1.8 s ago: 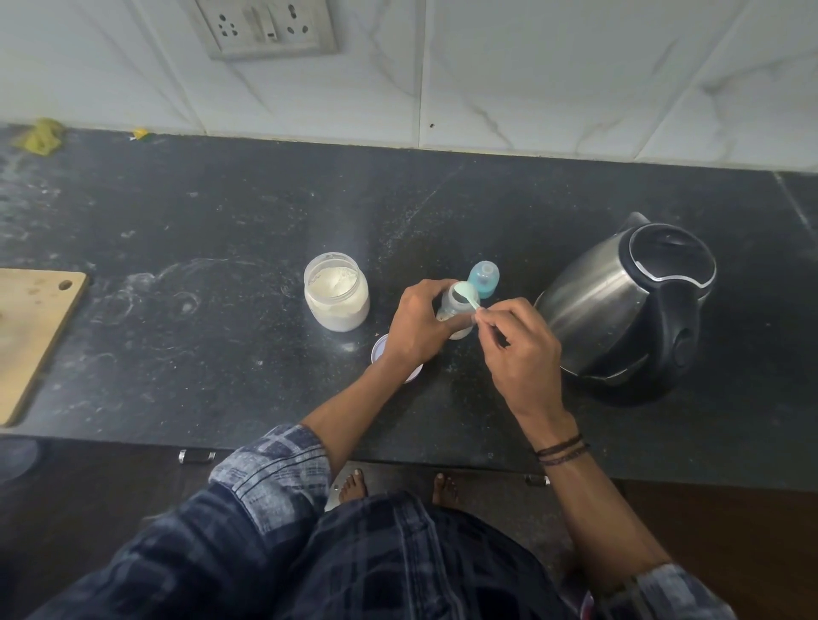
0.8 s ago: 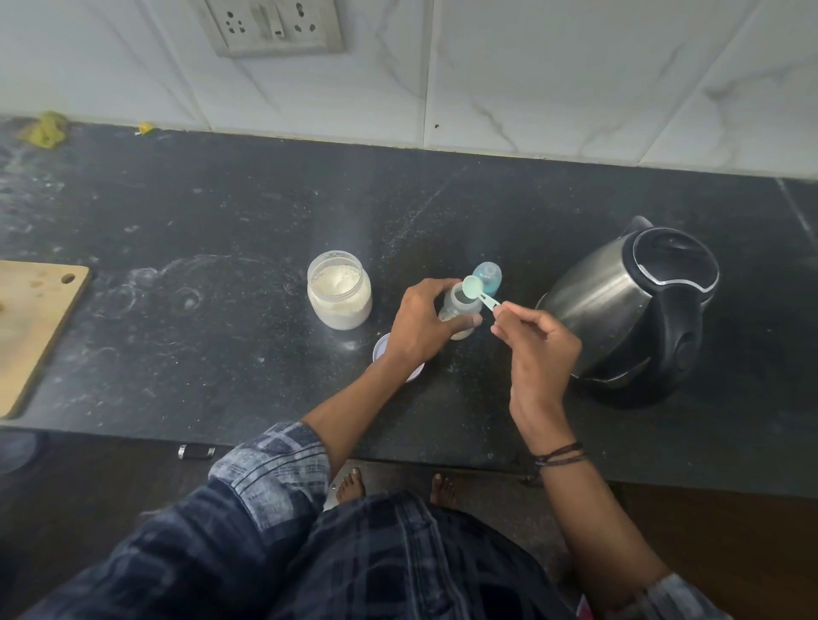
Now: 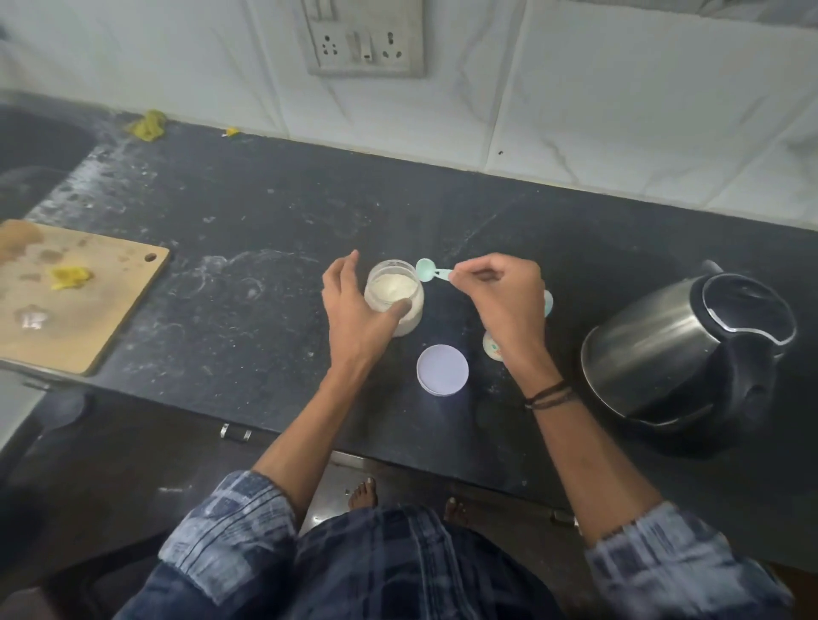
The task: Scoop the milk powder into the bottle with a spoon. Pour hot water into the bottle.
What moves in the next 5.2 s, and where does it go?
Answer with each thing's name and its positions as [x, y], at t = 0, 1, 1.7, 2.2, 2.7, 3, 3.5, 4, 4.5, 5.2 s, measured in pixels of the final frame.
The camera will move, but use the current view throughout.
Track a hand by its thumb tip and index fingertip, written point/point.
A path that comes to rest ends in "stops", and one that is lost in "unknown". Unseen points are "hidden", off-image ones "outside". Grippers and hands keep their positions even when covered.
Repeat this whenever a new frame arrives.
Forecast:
mint green measuring spoon: [435, 271] [399, 282] stops
clear baby bottle: [492, 345] [492, 345] [492, 345] [492, 345] [492, 345] [492, 345] [505, 328] [519, 329] [520, 331] [529, 312]
steel electric kettle: [690, 354] [690, 354] [690, 354] [690, 354] [690, 354] [691, 348] [689, 349] [694, 361] [677, 364] [657, 354]
left hand: [408, 304]/[357, 257] [388, 317]/[363, 267] [469, 329]/[479, 297] [564, 357]/[582, 325] [548, 347]/[551, 312] [546, 347]/[514, 294] [529, 349]/[505, 306] [539, 347]/[524, 310] [543, 346]/[525, 313] [559, 331]/[532, 290]
right hand: [456, 275]/[454, 271] [458, 263]/[454, 266] [499, 404]/[499, 399] [811, 409]/outside [744, 383]/[765, 385] [719, 359]/[755, 386] [711, 360]/[708, 392] [747, 385]/[779, 421] [748, 376]/[793, 403] [721, 351]/[778, 371]

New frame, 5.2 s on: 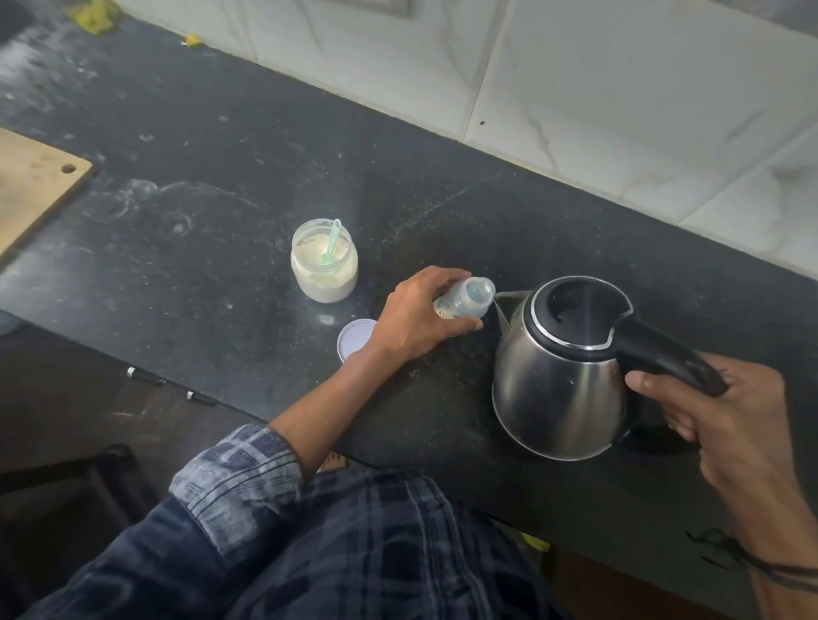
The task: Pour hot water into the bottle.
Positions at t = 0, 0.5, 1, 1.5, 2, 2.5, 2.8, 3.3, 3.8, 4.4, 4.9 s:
right hand: [626, 376]/[671, 408] [622, 370]/[654, 388] [621, 363]/[654, 381] [618, 359]/[652, 378] [614, 358]/[647, 375] [613, 355]/[642, 370] [613, 358]/[651, 377] stops

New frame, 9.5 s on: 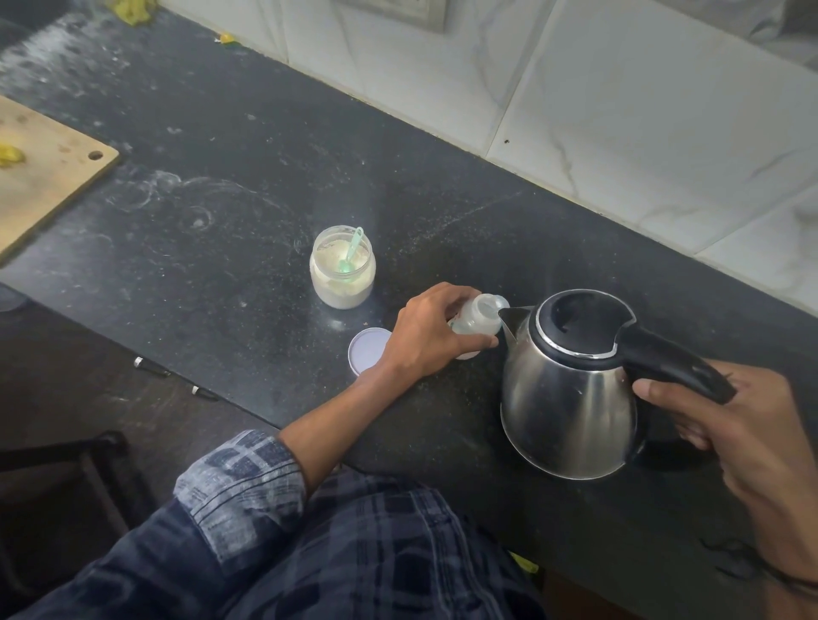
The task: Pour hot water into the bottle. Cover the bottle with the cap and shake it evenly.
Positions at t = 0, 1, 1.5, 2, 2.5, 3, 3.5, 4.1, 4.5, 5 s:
clear baby bottle: [476, 320] [470, 332] [468, 327] [463, 327] [463, 331] [463, 331] [460, 333] stops
teal and clear bottle cap: [501, 303] [501, 303] [501, 303] [501, 303] [501, 303] [497, 314] [494, 308] [477, 315] stops
steel electric kettle: [578, 382] [637, 402] [640, 405] [651, 412] stops
left hand: [497, 343]/[479, 299] [490, 353]/[472, 311] [483, 349]/[467, 306] [478, 349]/[463, 306] [467, 357]/[466, 309] [450, 350]/[448, 296] [470, 352]/[463, 306] stops
right hand: [634, 388]/[672, 412] [691, 445]/[709, 491] [666, 442]/[668, 484] [723, 491]/[757, 509] [513, 331]/[509, 293] [504, 329]/[495, 297] [491, 320]/[491, 281] [467, 320]/[476, 287] [476, 324]/[483, 286] [472, 319]/[486, 283]

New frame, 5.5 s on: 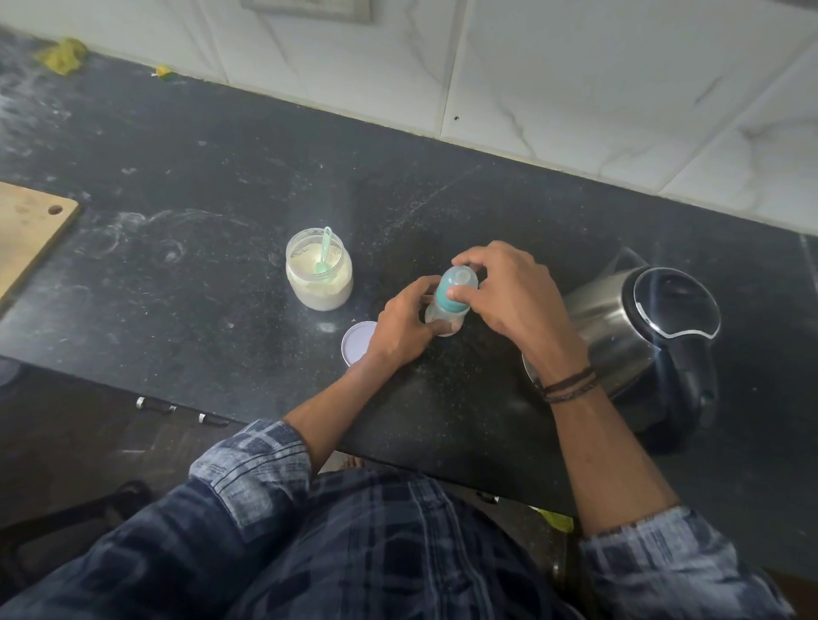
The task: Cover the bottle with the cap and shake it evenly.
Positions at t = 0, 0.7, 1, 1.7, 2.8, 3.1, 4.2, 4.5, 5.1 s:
right hand: [449, 284]/[458, 252] [454, 289]/[460, 256] [451, 290]/[464, 256] [459, 297]/[464, 252] [464, 292]/[461, 250] [448, 292]/[464, 252] [444, 309]/[459, 268] [440, 312]/[457, 266] [431, 312]/[459, 267]

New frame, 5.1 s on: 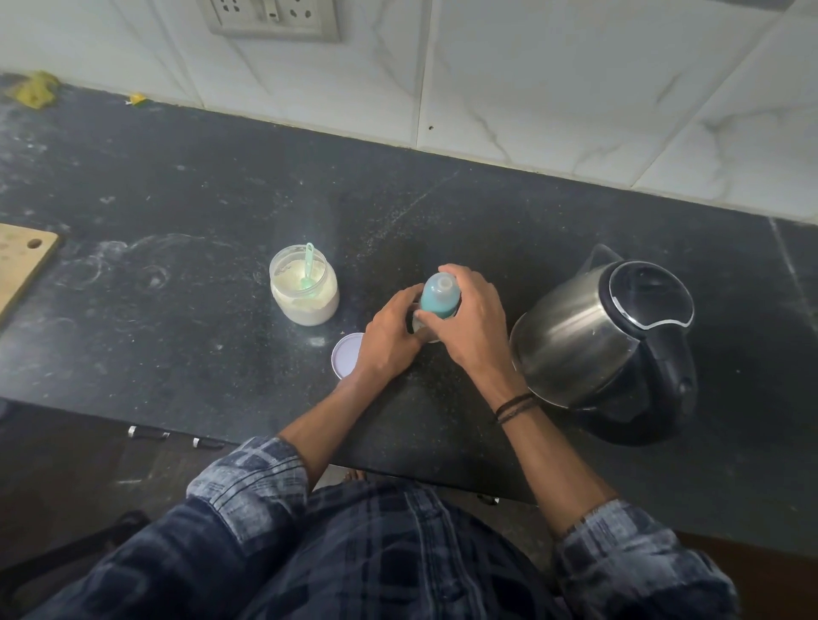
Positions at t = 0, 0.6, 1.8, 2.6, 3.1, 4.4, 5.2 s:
clear baby bottle: [427, 325] [427, 324] [426, 325] [431, 327] [431, 321] [478, 244] [448, 266]
teal and clear bottle cap: [440, 294] [439, 295] [438, 298] [439, 298] [440, 290] [553, 209] [506, 227]
left hand: [437, 327]/[428, 291] [428, 325]/[426, 293] [430, 322]/[428, 299] [382, 340]/[399, 293] [388, 351]/[384, 329] [375, 334]/[374, 321] [367, 335]/[372, 329]
right hand: [417, 320]/[442, 273] [421, 319]/[449, 261] [423, 323]/[442, 276] [421, 328]/[448, 267] [414, 324]/[450, 265] [468, 239]/[584, 183] [451, 249]/[549, 199]

